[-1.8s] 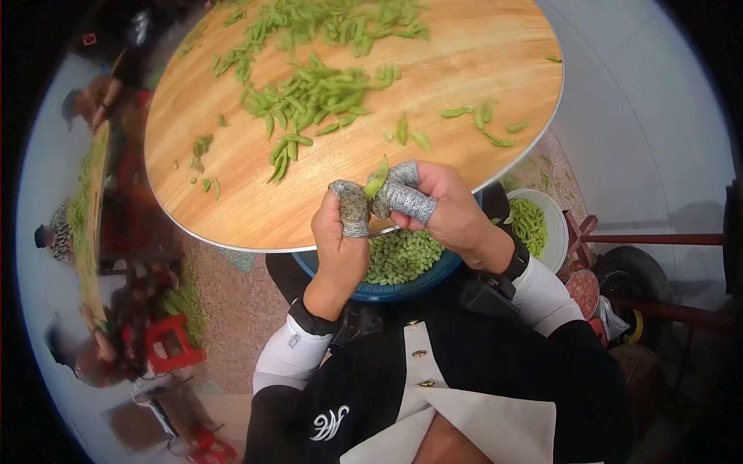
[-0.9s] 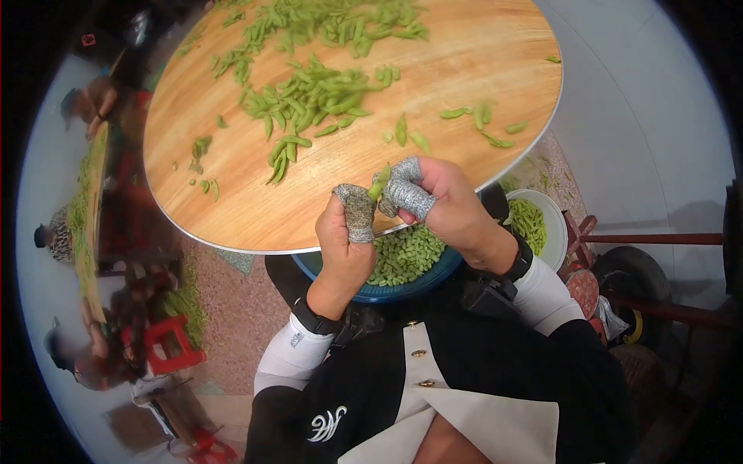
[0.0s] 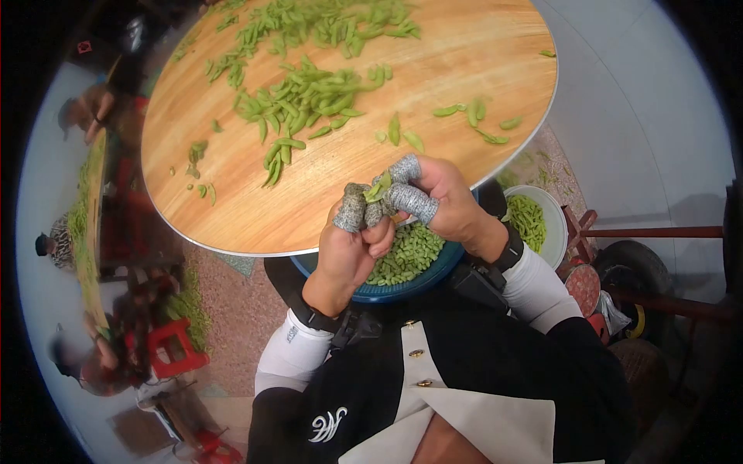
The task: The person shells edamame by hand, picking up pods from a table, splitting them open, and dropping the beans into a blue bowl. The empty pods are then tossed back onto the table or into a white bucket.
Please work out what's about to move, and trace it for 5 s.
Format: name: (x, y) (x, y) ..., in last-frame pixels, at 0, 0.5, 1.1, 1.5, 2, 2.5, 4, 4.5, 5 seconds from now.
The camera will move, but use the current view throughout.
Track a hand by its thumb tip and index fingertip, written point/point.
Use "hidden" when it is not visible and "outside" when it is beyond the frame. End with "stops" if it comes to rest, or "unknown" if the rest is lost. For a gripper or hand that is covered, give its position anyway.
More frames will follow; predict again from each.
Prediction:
green edamame pod: (377, 189) (374, 192) (368, 196) (373, 188) (431, 135) (422, 140) hidden hidden hidden
green edamame pod: (319, 132) (319, 132) (319, 132) (319, 132) (319, 132) (319, 132) (313, 104) (327, 117) (350, 131)
bunch of empty edamame pods: (457, 122) (457, 122) (457, 122) (457, 122) (457, 122) (457, 122) (462, 105) (437, 103) (361, 137)
left hand: (354, 192)/(371, 211) (352, 185)/(364, 197) (362, 197)/(366, 193) (369, 205)/(370, 195) (380, 249)/(394, 230) (311, 143)/(303, 135) (294, 98)/(306, 95) (304, 99)/(318, 97) (353, 133)/(356, 129)
right hand: (390, 190)/(388, 190) (387, 191)/(385, 194) (385, 195)/(385, 194) (388, 207)/(385, 201) (438, 142)/(437, 130) (432, 143)/(429, 130) (487, 104)/(487, 91) (456, 104)/(457, 100) (363, 124)/(362, 102)

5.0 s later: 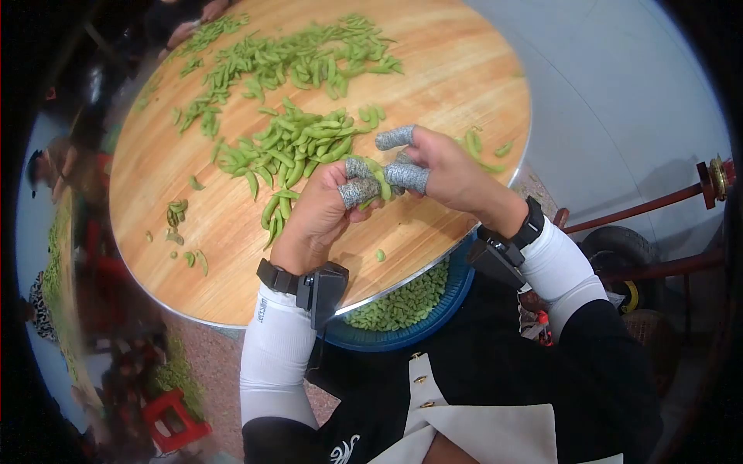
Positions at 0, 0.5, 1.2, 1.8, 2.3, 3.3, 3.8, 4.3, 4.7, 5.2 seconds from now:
green edamame pod: (378, 180) hidden hidden hidden (341, 149) (342, 139) (346, 138) (349, 135) (351, 136) (349, 142)
bunch of empty edamame pods: (401, 186) (420, 173) hidden hidden hidden hidden hidden hidden hidden hidden
left hand: (380, 181)/(380, 177) (357, 161)/(358, 146) (317, 150)/(325, 138) (313, 150)/(315, 141) (329, 152)/(321, 139) (324, 146)/(322, 138) (334, 150)/(329, 142) (350, 162)/(350, 135) (351, 159)/(348, 133) (341, 144)/(341, 138)
right hand: (390, 171)/(381, 146) (408, 164)/(404, 133) (548, 130)/(542, 127) (437, 134)/(435, 129) (353, 150)/(348, 146) (350, 149)/(343, 146) (352, 148)/(347, 145) (355, 143)/(350, 141) (359, 143)/(353, 144) (354, 151)/(350, 152)

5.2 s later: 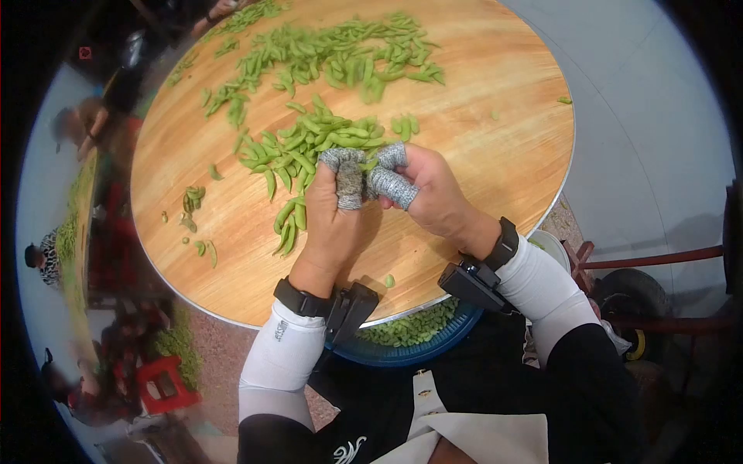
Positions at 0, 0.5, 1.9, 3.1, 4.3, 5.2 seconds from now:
green edamame pod: (369, 165) (367, 173) (538, 176) hidden hidden hidden
left hand: (360, 166)/(363, 158) (351, 161)/(362, 165) (414, 338)/(430, 324) (282, 225)/(272, 212) (389, 308)/(385, 302) (391, 303)/(393, 301)
right hand: (375, 174)/(371, 175) (380, 171)/(374, 170) (549, 170)/(543, 165) (451, 278)/(439, 250) (420, 296)/(415, 304) (417, 294)/(414, 293)

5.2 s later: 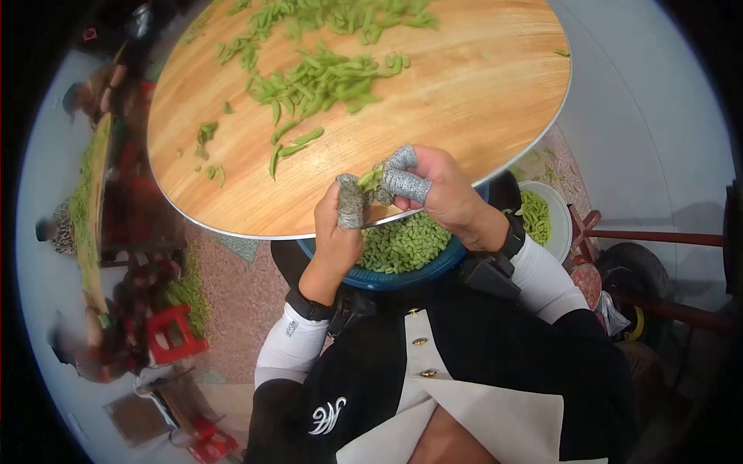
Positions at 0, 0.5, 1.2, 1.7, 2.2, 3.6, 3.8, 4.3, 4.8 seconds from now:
green edamame pod: (370, 180) (380, 177) (378, 190) (367, 191) (374, 182) (493, 104) stops
green edamame pod: (293, 150) (293, 150) (293, 150) (293, 150) (293, 150) (293, 150) (298, 151) (316, 157) (353, 177)
left hand: (364, 191)/(369, 194) (367, 188)/(364, 181) (370, 200)/(373, 196) (360, 195)/(368, 187) (364, 190)/(364, 175) (287, 167)/(285, 148) (277, 160)/(274, 147) (303, 162)/(311, 162) (343, 182)/(345, 178)
right hand: (385, 179)/(383, 179) (391, 177)/(389, 180) (392, 182)/(387, 178) (385, 196)/(382, 191) (386, 176)/(385, 177) (526, 120)/(519, 113) (469, 139)/(461, 132) (367, 170)/(359, 169) (369, 180)/(368, 187)

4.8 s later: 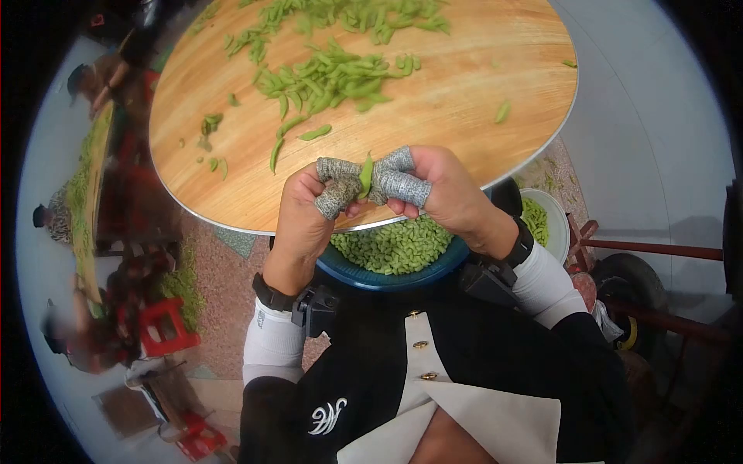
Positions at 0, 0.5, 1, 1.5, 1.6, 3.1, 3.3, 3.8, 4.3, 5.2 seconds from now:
green edamame pod: (366, 175) (370, 178) (375, 167) (375, 174) (376, 177) (498, 77) stops
green edamame pod: (315, 132) (315, 132) (315, 132) (315, 132) (315, 132) (315, 132) (330, 139) (378, 160) (383, 164) (391, 164)
left hand: (354, 180)/(355, 176) (358, 186)/(361, 177) (369, 189)/(366, 167) (358, 169)/(368, 174) (353, 166)/(368, 177) (338, 139)/(321, 125) (330, 129)/(309, 122) (351, 170)/(348, 159) (357, 180)/(349, 169) (389, 191)/(374, 174)
right hand: (381, 180)/(379, 186) (381, 187)/(380, 188) (384, 173)/(382, 176) (391, 178)/(387, 178) (393, 181)/(389, 181) (499, 126)/(496, 121) (465, 143)/(460, 141) (393, 173)/(381, 172) (390, 177)/(382, 181) (397, 172)/(396, 177)

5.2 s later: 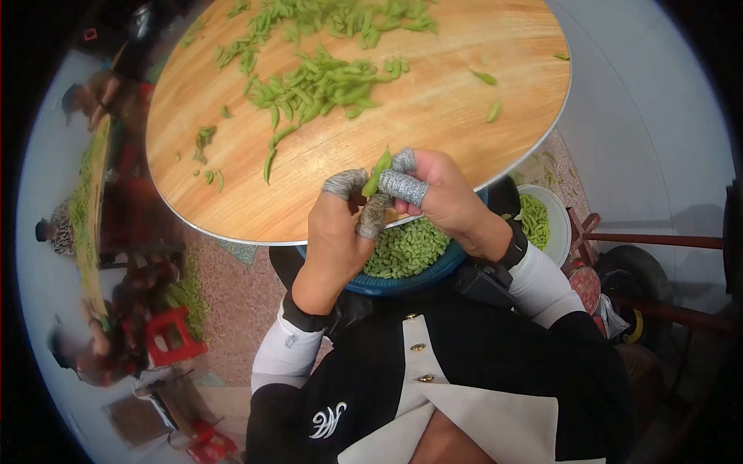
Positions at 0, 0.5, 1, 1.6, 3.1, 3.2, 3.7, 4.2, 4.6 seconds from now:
green edamame pod: (377, 173) (376, 170) (383, 179) (424, 141) (434, 100) stops
green edamame pod: (268, 166) (268, 166) (268, 166) (268, 166) (358, 168) (361, 169) (368, 175) (371, 179) (374, 180)
left hand: (378, 199)/(362, 183) (366, 192)/(370, 187) (368, 186)/(374, 193) (380, 245)/(394, 218) (336, 184)/(355, 196) (349, 191)/(359, 195) (357, 207)/(363, 200) (361, 204)/(368, 202) (362, 209)/(369, 203)
right hand: (384, 180)/(384, 185) (383, 186)/(381, 187) (393, 196)/(390, 192) (433, 152)/(431, 147) (384, 171)/(376, 161) (384, 180)/(379, 182) (385, 188)/(382, 196) (389, 188)/(386, 196) (391, 189)/(386, 196)

